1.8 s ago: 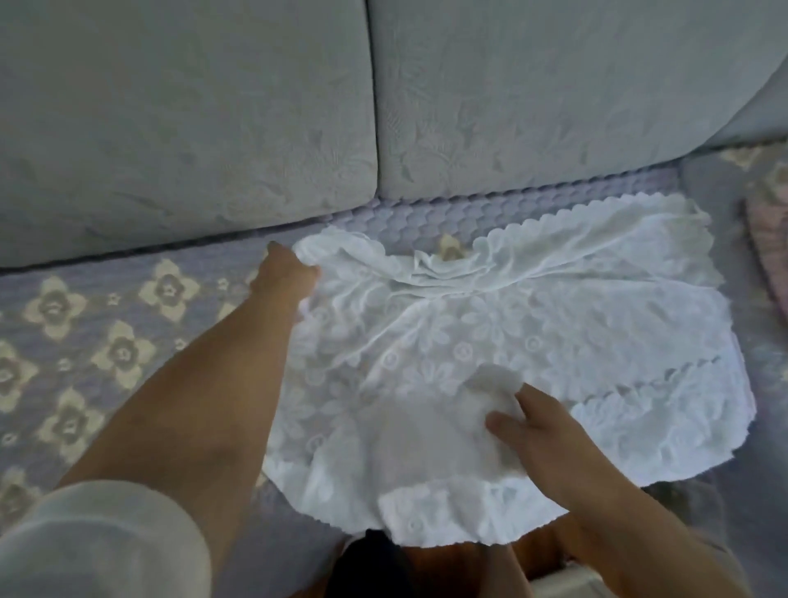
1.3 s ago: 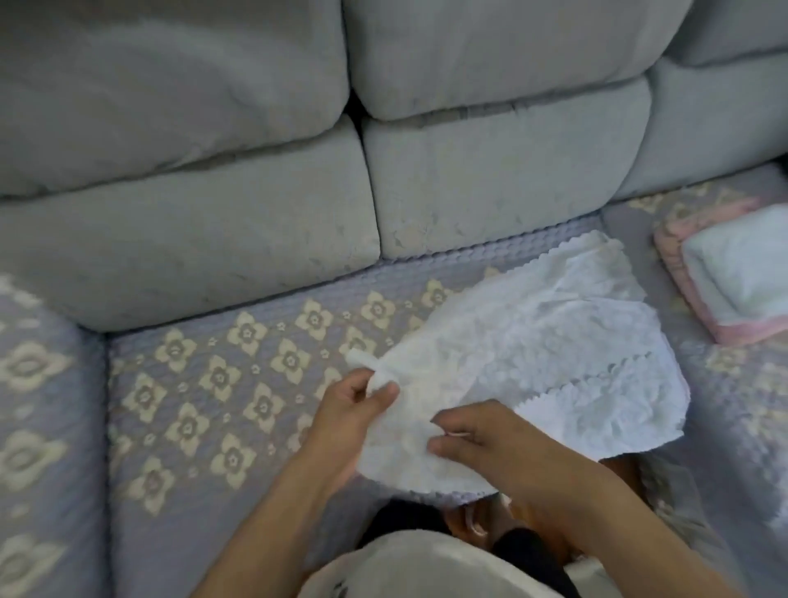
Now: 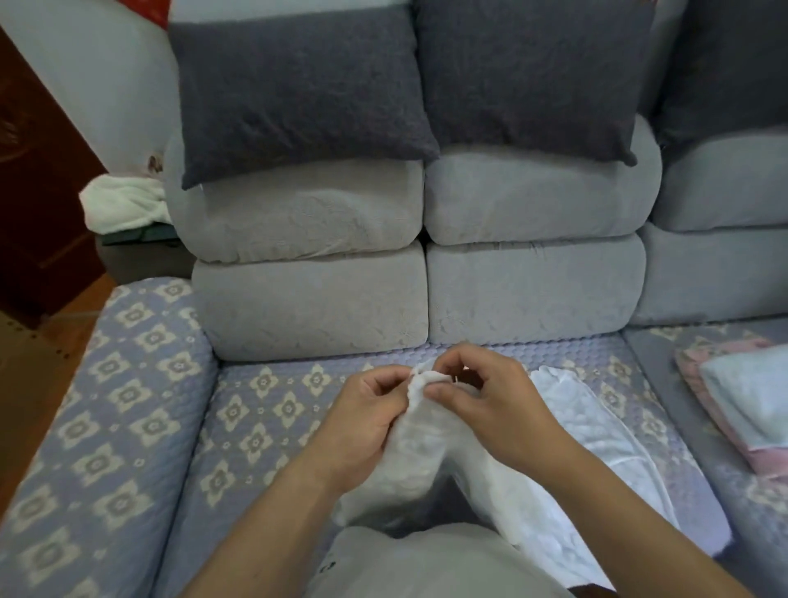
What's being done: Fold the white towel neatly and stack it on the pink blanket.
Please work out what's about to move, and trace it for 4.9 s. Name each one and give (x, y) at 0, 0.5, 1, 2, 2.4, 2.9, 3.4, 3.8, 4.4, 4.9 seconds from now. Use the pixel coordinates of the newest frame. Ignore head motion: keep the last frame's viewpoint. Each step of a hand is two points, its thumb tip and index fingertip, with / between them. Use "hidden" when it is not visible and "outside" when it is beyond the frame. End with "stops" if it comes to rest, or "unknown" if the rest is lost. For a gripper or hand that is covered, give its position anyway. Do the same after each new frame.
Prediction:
white embossed towel: (505, 475) (499, 492) (488, 478) (509, 464) (510, 471) (503, 466) (502, 454) (482, 444) (439, 327) (472, 56)
left hand: (428, 382)/(439, 386) (434, 408)/(430, 405) (430, 403)/(420, 376) (374, 508)/(394, 468) (375, 526)/(406, 515) (347, 470)/(355, 486) (325, 494)/(314, 523) (303, 462)/(280, 473) (228, 257)/(222, 232) outside
right hand: (425, 386)/(434, 386) (420, 395)/(437, 398) (432, 375)/(443, 384) (573, 298)/(573, 314) (542, 302)/(550, 324) (566, 293)/(573, 313) (593, 281)/(611, 303) (615, 263)/(606, 275) (669, 121)/(660, 147) outside

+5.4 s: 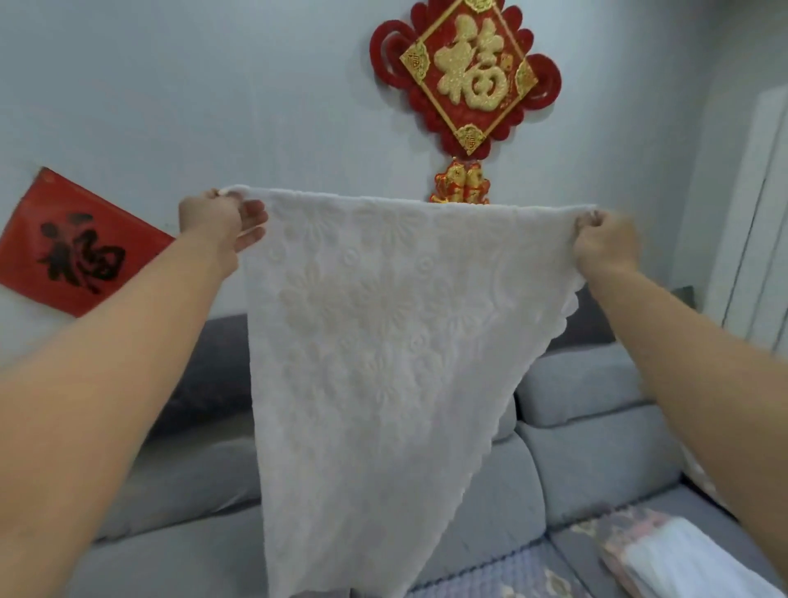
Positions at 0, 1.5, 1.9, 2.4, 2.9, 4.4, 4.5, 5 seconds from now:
white embossed towel: (388, 358) (476, 568) outside outside outside outside stops
left hand: (236, 202)/(240, 193) outside outside outside outside outside outside outside
right hand: (574, 225)/(567, 244) (444, 334)/(441, 346) (223, 569)/(220, 587) outside outside outside outside outside

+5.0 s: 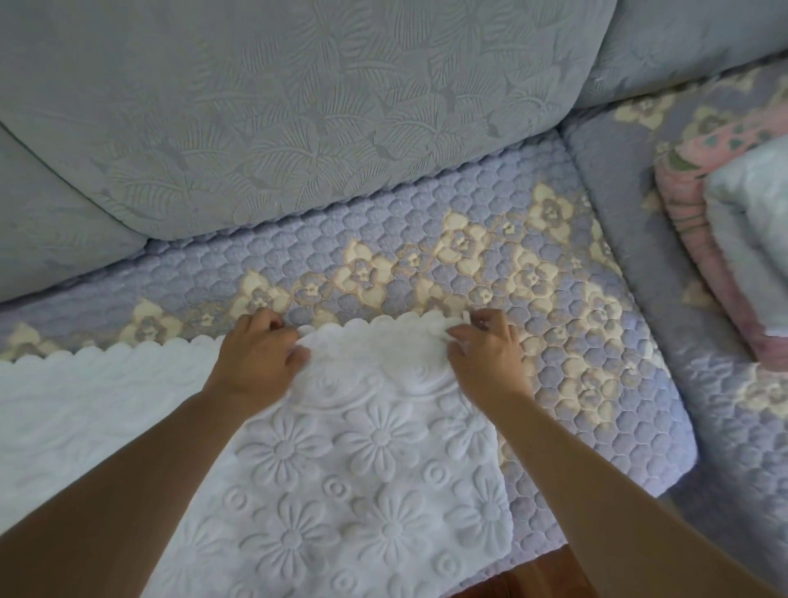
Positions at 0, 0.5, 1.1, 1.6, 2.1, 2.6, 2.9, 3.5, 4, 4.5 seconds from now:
white embossed towel: (271, 462) (267, 462) (269, 426) (322, 418) (346, 417) (360, 434) (376, 437) (263, 444) (224, 428) (247, 434)
left hand: (300, 348)/(286, 354) (293, 337)/(283, 346) (278, 298)/(273, 298) (409, 281)/(451, 247) (451, 272)/(462, 257) (450, 265)/(451, 257) (452, 269)/(464, 247) outside (289, 473)/(281, 449) (347, 423)/(324, 383)
right hand: (457, 340)/(450, 331) (460, 321)/(465, 290) (479, 272)/(471, 263) (521, 388)/(512, 388) (464, 453)/(464, 424) (560, 513)/(566, 496) (598, 533)/(605, 524) (544, 483)/(572, 458) (453, 237)/(469, 234) (408, 322)/(418, 275)

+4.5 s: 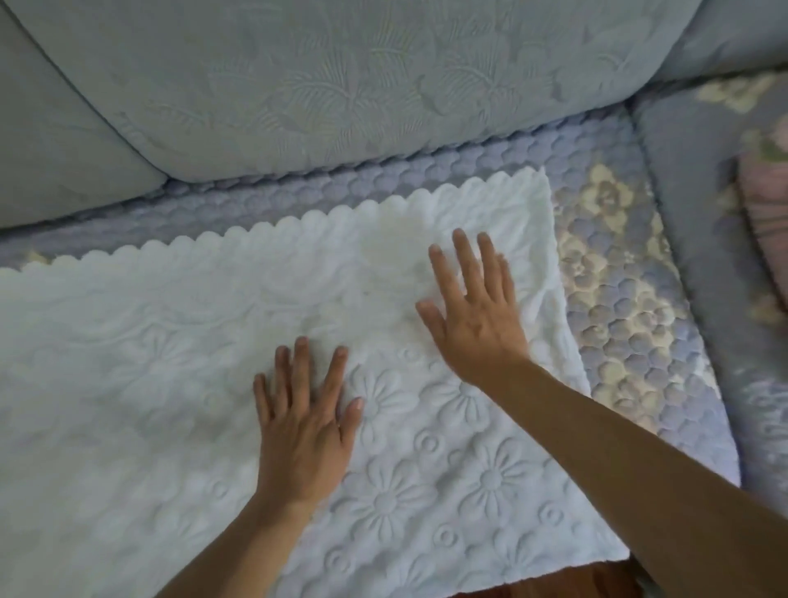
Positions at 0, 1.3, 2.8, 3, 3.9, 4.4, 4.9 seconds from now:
white embossed towel: (246, 395) outside (369, 402) (383, 389) (405, 376) (400, 399) (392, 420)
left hand: (353, 399)/(333, 353) outside outside (634, 596)/outside outside outside outside/(163, 597)
right hand: (432, 299)/(450, 248) outside (516, 204)/(500, 199) (544, 207)/(529, 207) (589, 519)/(611, 491) (609, 583)/(601, 568) (661, 538)/(658, 509)

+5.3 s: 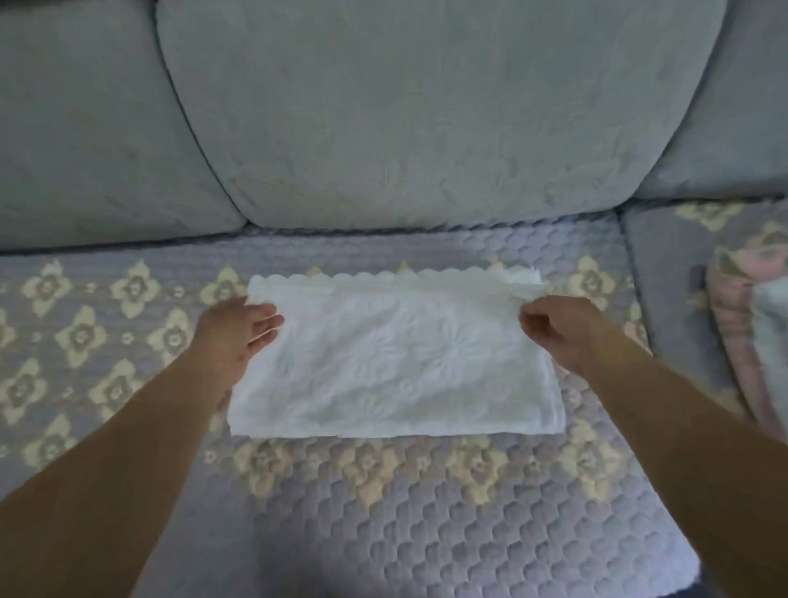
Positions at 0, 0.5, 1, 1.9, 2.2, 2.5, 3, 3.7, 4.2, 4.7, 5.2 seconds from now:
white embossed towel: (396, 355) (395, 349) (387, 345) (387, 345) (387, 345) (392, 343) (382, 345) (440, 317) (480, 334) (476, 334) (561, 537)
left hand: (263, 310)/(268, 305) (248, 282)/(249, 292) (370, 356)/(362, 319) (300, 311)/(285, 283) (258, 327)/(246, 321) (261, 331)/(257, 344) (258, 339)/(263, 344) (494, 331)/(493, 277) (460, 358)/(451, 315) (444, 344)/(416, 306) (463, 458)/(485, 462)
right hand: (527, 304)/(530, 303) (520, 273)/(529, 284) (427, 309)/(448, 274) (466, 299)/(485, 270) (383, 302)/(403, 270) (350, 297)/(375, 275) (355, 311)/(378, 288) (491, 265)/(473, 278) (537, 306)/(558, 260) (532, 336)/(566, 315) (687, 569)/(612, 531)

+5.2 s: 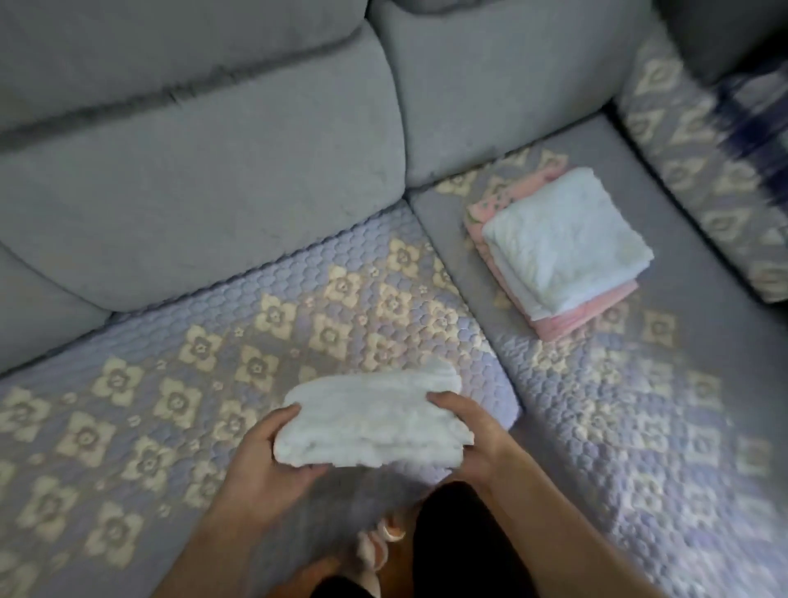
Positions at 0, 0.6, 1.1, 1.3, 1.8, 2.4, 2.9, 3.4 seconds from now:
white embossed towel: (373, 419) (682, 233) (693, 324) (699, 305) (595, 239) (578, 245) (566, 248) (578, 299)
folded pink blanket: (554, 302) (554, 302) (554, 302) (554, 302) (554, 302) (482, 209) (479, 210) (449, 244)
left hand: (309, 406)/(335, 403) (686, 221)/(681, 223) (644, 319)/(625, 313) (681, 297)/(630, 288) (589, 280)/(566, 271) (536, 232)/(518, 235) (528, 238)/(526, 238) (521, 276)/(495, 278)
right hand: (408, 402)/(399, 404) outside/(710, 247) (769, 286)/(719, 294) (756, 292)/(710, 280) (646, 246)/(637, 240) (601, 201)/(597, 203) (585, 208)/(569, 220) (601, 256)/(584, 268)

